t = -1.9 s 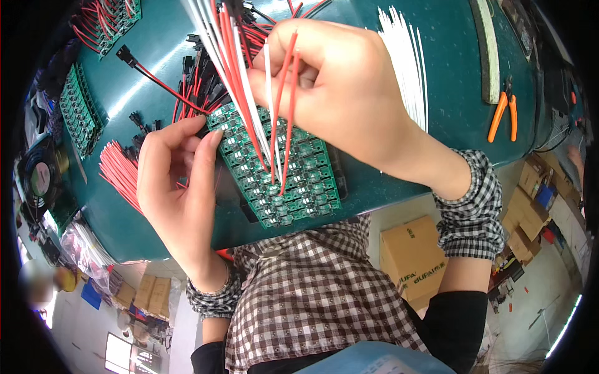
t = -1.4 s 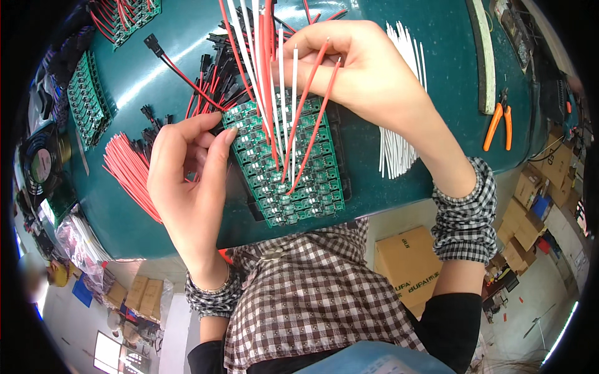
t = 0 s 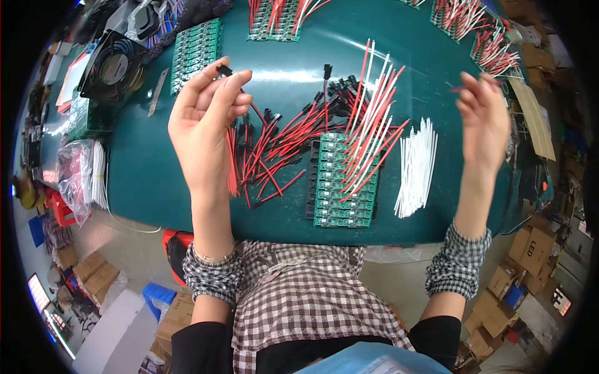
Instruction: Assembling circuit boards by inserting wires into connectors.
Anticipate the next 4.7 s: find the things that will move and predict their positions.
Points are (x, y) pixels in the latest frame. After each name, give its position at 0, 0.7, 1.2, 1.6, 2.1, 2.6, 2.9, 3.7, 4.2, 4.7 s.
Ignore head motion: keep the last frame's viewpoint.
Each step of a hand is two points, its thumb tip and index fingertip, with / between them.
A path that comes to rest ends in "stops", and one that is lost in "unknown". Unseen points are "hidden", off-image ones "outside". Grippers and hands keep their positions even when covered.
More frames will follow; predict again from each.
red-black wire with black connector: (249, 97) (303, 158) (291, 154) (282, 134) (294, 130) (294, 130) (295, 131) (312, 116) (324, 107) (324, 107)
red-black wire with black connector: (461, 89) (361, 197) (376, 191) (430, 165) (420, 163) (418, 162) (417, 162) (419, 157) (414, 174) (425, 152)
left hand: (234, 76)/(232, 69) (303, 168)/(309, 166) (316, 187)/(317, 186) (297, 150)/(295, 147) (306, 144)/(308, 140) (309, 145)/(309, 142) (310, 147)/(310, 142) (326, 144)/(316, 140) (371, 203)/(378, 187) (355, 206)/(366, 184)
right hand: (489, 88)/(480, 76) (336, 203)/(343, 195) (346, 206)/(353, 194) (400, 170)/(399, 168) (394, 166)/(392, 163) (392, 165)/(389, 163) (391, 166)/(389, 163) (406, 162)/(389, 165) (401, 177)/(401, 162) (411, 158)/(404, 152)

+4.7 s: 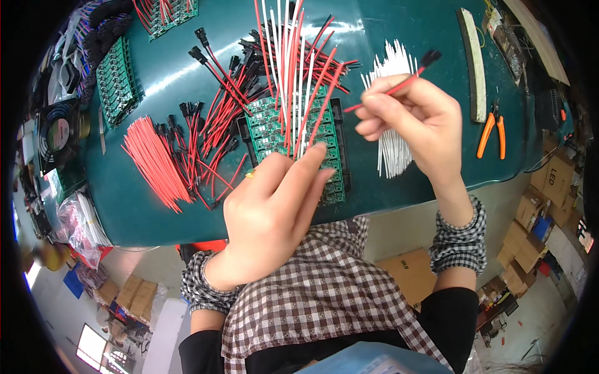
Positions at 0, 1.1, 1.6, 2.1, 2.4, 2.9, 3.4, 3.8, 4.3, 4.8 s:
red-black wire with black connector: (398, 87) (323, 70) (316, 79) (304, 90) (294, 73) (310, 61) hidden hidden hidden hidden
left hand: (319, 180)/(321, 152) (304, 173)/(296, 133) (304, 171)/(296, 133) unknown
right hand: (373, 101)/(363, 95) (309, 97)/(305, 90) (304, 102)/(308, 88) (300, 106)/(310, 93) (300, 99)/(305, 88) (339, 26)/(342, 18) (317, 15)/(317, 6) (317, 27)/(315, 18) (315, 17)/(314, 5) outside

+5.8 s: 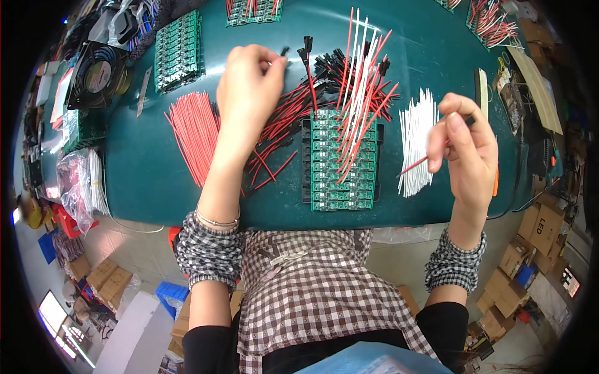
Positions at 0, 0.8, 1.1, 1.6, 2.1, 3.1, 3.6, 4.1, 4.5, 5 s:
red-black wire with black connector: (277, 60) (311, 168) (288, 187) (274, 125) (278, 118) (317, 101) (310, 93) stops
red-black wire with black connector: (426, 159) (374, 206) (372, 199) (397, 178) (394, 178) (393, 176) (403, 168) (407, 158) (421, 132) (383, 116)
left hand: (282, 60)/(268, 58) (322, 196)/(322, 183) (321, 192)/(324, 181) (294, 135)/(293, 131) (299, 132)/(293, 130) (317, 129)/(310, 125) (355, 188)/(359, 177) (357, 185)/(362, 174) (353, 182)/(357, 161) (348, 176)/(349, 151)
right hand: (452, 117)/(437, 103) (339, 202)/(332, 214) (341, 189)/(330, 203) (367, 163)/(364, 152) (369, 163)/(362, 158) (370, 163)/(362, 158) (423, 139)/(414, 120) (391, 166)/(385, 159) (404, 142)/(397, 136) (372, 124)/(364, 125)

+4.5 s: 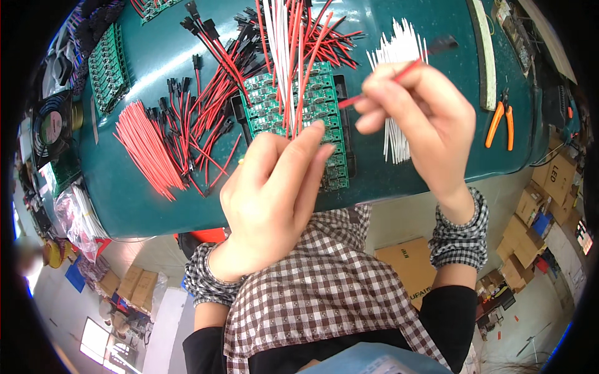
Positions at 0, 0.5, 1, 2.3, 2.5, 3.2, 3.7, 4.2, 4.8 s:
red-black wire with black connector: (398, 77) (340, 63) (336, 60) hidden hidden hidden hidden hidden hidden
red-black wire with black connector: hidden hidden hidden hidden (183, 99) (160, 87) (173, 119) (251, 178) (215, 115)
red-black wire with black connector: hidden hidden hidden hidden hidden outside (485, 18) (348, 138) (375, 102)
left hand: (317, 157)/(314, 131) (312, 150)/(301, 119) (312, 148)/(301, 121) (253, 134)/(238, 113) (192, 98)/(181, 96) (155, 81)/(151, 71) (183, 120)/(185, 115) (267, 191)/(266, 172) (239, 124)/(231, 120)
right hand: (373, 95)/(364, 87) (324, 78)/(317, 81) (315, 78)/(313, 79) outside outside outside (457, 19)/(451, 11) (307, 189)/(297, 184) (337, 129)/(323, 127)

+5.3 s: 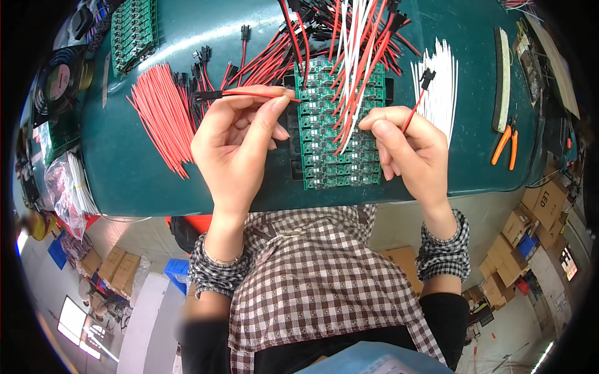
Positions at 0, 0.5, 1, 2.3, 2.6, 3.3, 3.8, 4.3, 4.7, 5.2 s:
red-black wire with black connector: (248, 93) (254, 103) (254, 103) (246, 68) stops
red-black wire with black connector: (414, 109) (413, 109) (413, 109) (392, 81) (387, 81) (384, 87) (367, 73) (359, 60) hidden hidden
red-black wire with black connector: hidden hidden hidden hidden (229, 30) (195, 51) (167, 88) (251, 107) (252, 117) (260, 127)
left hand: (276, 104)/(269, 97) (281, 110)/(274, 110) (281, 111)/(273, 108) (239, 50)/(226, 47) (235, 41)/(222, 42) (189, 45)/(180, 45) (181, 87)/(164, 84) (254, 119)/(246, 112) (273, 122)/(262, 105) (286, 128)/(281, 112)
right hand: (378, 127)/(363, 124) (379, 122)/(363, 122) (384, 123)/(365, 125) (363, 95)/(364, 86) (358, 95)/(363, 87) (354, 99)/(366, 92) (351, 100)/(359, 90) (360, 91)/(358, 82) (407, 32)/(406, 24) (389, 17)/(396, 17)

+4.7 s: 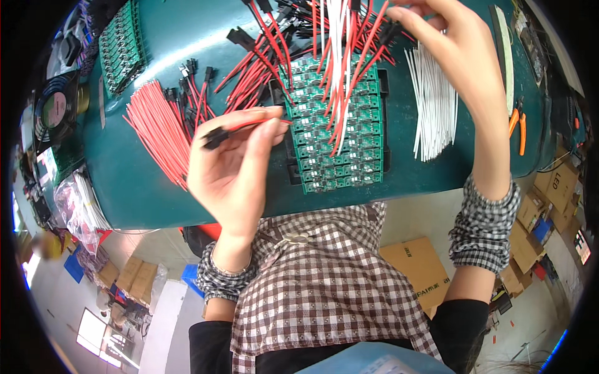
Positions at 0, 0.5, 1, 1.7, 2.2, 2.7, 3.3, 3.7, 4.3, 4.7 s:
red-black wire with black connector: (243, 125) (254, 134) (246, 130) (253, 141) (252, 165) (259, 171) (257, 169) (255, 170) (252, 167) (254, 159)
red-black wire with black connector: hidden hidden hidden hidden (437, 26) (445, 36) (448, 47) (446, 49) (448, 53) (448, 55)
left hand: (266, 127)/(253, 112) (281, 132)/(273, 117) (276, 131)/(267, 117) (274, 134)/(266, 123) (271, 139)/(268, 130) (275, 144)/(278, 133) (275, 142)/(277, 132) (279, 142)/(279, 131) (280, 142)/(277, 130) (281, 141)/(284, 128)
right hand: (395, 17)/(394, 9) (375, 4)/(383, 4) (383, 3)/(389, 10) outside (436, 22)/(437, 16) (458, 36)/(448, 22) (461, 51)/(451, 35) (459, 53)/(449, 37) (460, 55)/(450, 41) (460, 57)/(450, 43)

